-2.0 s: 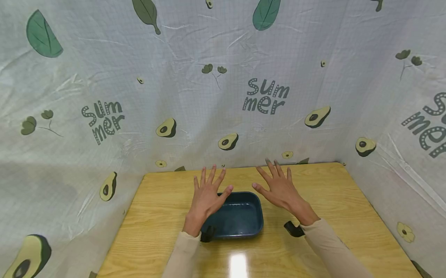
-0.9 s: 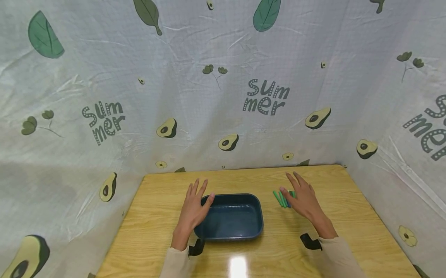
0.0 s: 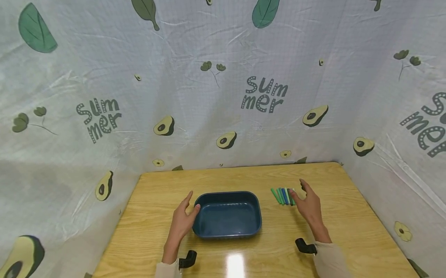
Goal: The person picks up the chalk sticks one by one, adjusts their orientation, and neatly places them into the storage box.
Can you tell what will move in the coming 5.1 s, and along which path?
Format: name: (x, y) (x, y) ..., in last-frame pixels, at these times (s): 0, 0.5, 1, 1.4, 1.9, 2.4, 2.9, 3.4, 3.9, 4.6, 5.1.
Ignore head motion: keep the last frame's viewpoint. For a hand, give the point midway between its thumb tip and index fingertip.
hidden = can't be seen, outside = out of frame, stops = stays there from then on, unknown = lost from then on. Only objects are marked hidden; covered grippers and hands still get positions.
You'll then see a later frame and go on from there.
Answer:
pale green chalk stick: hidden (295, 196) (295, 196) (295, 196) (295, 196) (295, 195) (296, 194) (299, 195) (300, 190) (297, 187) (285, 189)
left hand: (193, 198) (190, 204) (190, 211) stops
right hand: (293, 184) (296, 188) (298, 193) (297, 195) (296, 196) (295, 194) (296, 194) (298, 194) (298, 188) (296, 184) (285, 185)

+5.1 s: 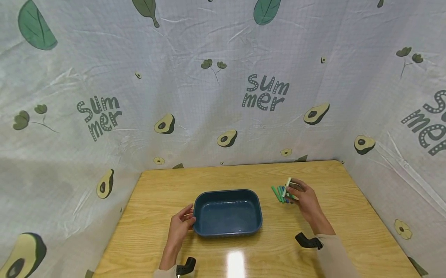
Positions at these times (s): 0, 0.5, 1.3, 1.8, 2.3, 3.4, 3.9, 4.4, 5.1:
pale green chalk stick: (286, 187) (265, 188) (234, 197) (223, 204) (217, 211) (203, 217) stops
right hand: (286, 183) (264, 183) (232, 192) (221, 199) (214, 207) (215, 204) (229, 195) (251, 187) (276, 180)

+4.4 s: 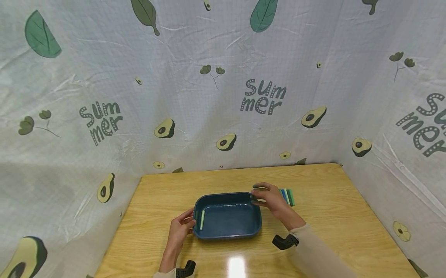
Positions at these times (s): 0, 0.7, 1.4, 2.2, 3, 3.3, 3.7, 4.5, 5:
right hand: (250, 189) (274, 182) (292, 188) (292, 194) (290, 195) (291, 195) (292, 194) (290, 192) (287, 189)

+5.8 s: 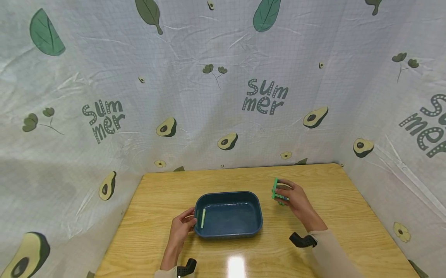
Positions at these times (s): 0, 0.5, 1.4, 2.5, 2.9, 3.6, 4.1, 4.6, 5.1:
green chalk stick: (275, 188) (258, 191) (233, 203) (217, 214) (215, 215) (205, 219) stops
right hand: (274, 184) (258, 187) (231, 199) (214, 211) (213, 212) (219, 204) (233, 194) (253, 190) (278, 186)

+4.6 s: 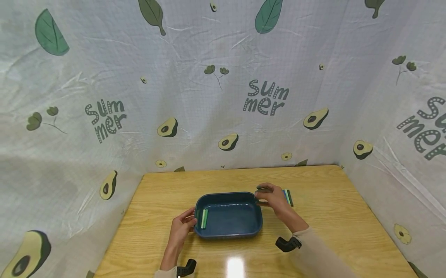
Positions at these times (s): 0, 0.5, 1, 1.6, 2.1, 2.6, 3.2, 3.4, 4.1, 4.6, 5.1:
right hand: (253, 190) (278, 186) (290, 187) (296, 192) (293, 194) (291, 195) (289, 196) (290, 196) (291, 195) (289, 193) (286, 190)

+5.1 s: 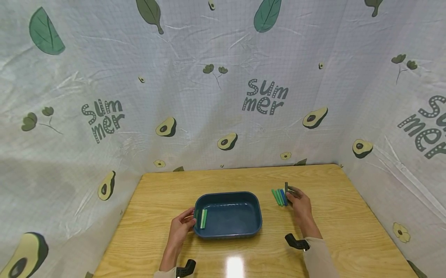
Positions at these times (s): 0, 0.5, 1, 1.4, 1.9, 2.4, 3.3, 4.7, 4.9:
dark green chalk stick: (286, 192) (281, 191) (274, 191) (266, 193) (252, 197) (237, 203) (222, 209) (211, 218) (209, 219)
right hand: (285, 189) (280, 187) (274, 188) (266, 189) (251, 193) (236, 197) (221, 204) (209, 214) (209, 214)

